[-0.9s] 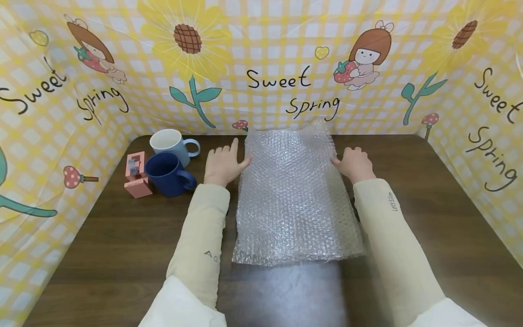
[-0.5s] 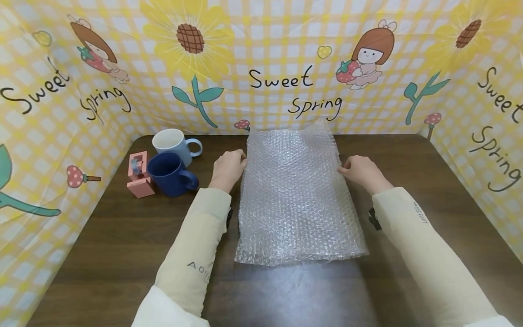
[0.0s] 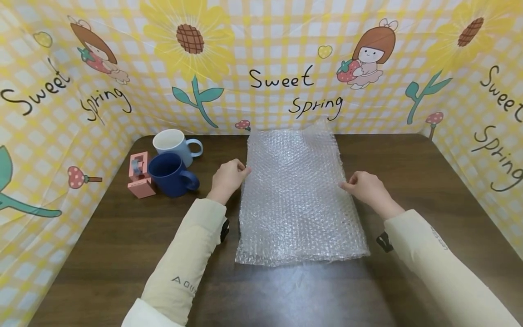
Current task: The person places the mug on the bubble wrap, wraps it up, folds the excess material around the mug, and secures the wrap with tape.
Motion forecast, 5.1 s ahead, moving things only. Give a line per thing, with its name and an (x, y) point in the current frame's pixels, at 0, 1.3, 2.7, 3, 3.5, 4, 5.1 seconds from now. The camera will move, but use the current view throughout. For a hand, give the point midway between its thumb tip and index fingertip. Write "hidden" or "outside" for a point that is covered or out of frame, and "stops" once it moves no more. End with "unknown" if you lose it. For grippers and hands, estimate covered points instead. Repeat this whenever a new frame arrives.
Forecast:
left hand: (239, 170) (241, 172) (241, 207) (239, 205) (218, 162) (229, 164) (211, 188)
right hand: (334, 186) (340, 205) (340, 176) (338, 176) (363, 186) (361, 225) (363, 197)

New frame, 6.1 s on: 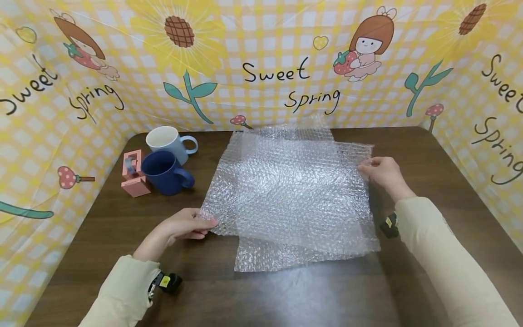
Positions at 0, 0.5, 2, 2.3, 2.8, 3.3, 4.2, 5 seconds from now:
clear bubble wrap sheet: (292, 191) (292, 194) (286, 179) (287, 179) (287, 181) stops
dark blue mug: (163, 173) (163, 173) (163, 173) (163, 173) (163, 173) (163, 173) (156, 171) (200, 147)
left hand: (207, 221) (205, 204) (203, 194) (205, 197) (203, 195) (177, 177) (173, 173) (207, 171)
right hand: (351, 167) (362, 187) (347, 189) (347, 182) stops

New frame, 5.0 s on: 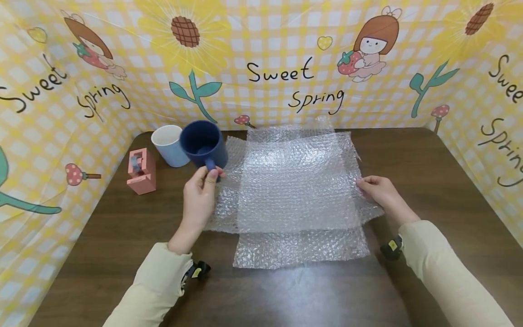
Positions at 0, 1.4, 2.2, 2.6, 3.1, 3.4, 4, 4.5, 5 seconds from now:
clear bubble wrap sheet: (289, 183) (289, 185) (289, 184) (286, 183) (275, 183) stops
dark blue mug: (204, 145) (287, 172) stops
left hand: (211, 169) (267, 189) (219, 168) (213, 176) (215, 173) (213, 173) (217, 163) (220, 159) (229, 154)
right hand: (346, 183) (345, 181) (344, 184) (336, 168) (312, 151) (306, 149) (291, 164) (287, 168) (286, 171)

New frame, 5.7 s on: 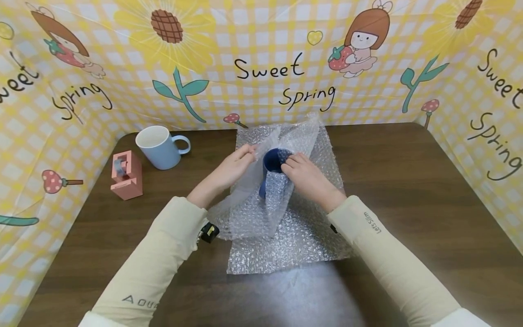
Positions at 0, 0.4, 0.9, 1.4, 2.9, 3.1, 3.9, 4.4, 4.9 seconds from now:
clear bubble wrap sheet: (268, 184) (270, 184) (271, 184) (274, 184) (278, 182) stops
left hand: (245, 158) (260, 160) (260, 149) (264, 151) (259, 154) stops
right hand: (280, 172) (279, 172) (279, 171) (281, 173) (305, 151) (304, 153) (297, 149) (296, 144) (293, 143)

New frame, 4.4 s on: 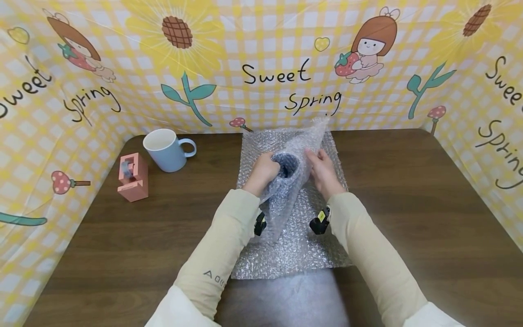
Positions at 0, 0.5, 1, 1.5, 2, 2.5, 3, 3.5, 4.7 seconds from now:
clear bubble wrap sheet: (284, 185) (284, 185) (284, 185) (284, 185) (284, 185) (283, 186) (281, 186) (275, 193) (274, 195)
left hand: (264, 158) (264, 157) (264, 157) (265, 158) (264, 158) (265, 159) (266, 158) (255, 171) (229, 209)
right hand: (301, 148) (299, 147) (294, 150) (303, 149) (291, 150) (281, 147) stops

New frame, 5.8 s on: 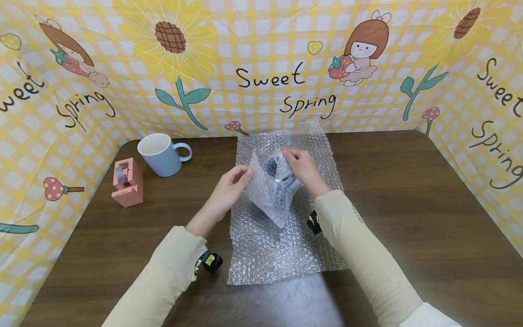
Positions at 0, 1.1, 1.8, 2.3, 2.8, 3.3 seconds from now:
left hand: (244, 173) (269, 168) stops
right hand: (274, 150) (273, 151) (274, 151) (274, 149) (269, 164) (269, 163)

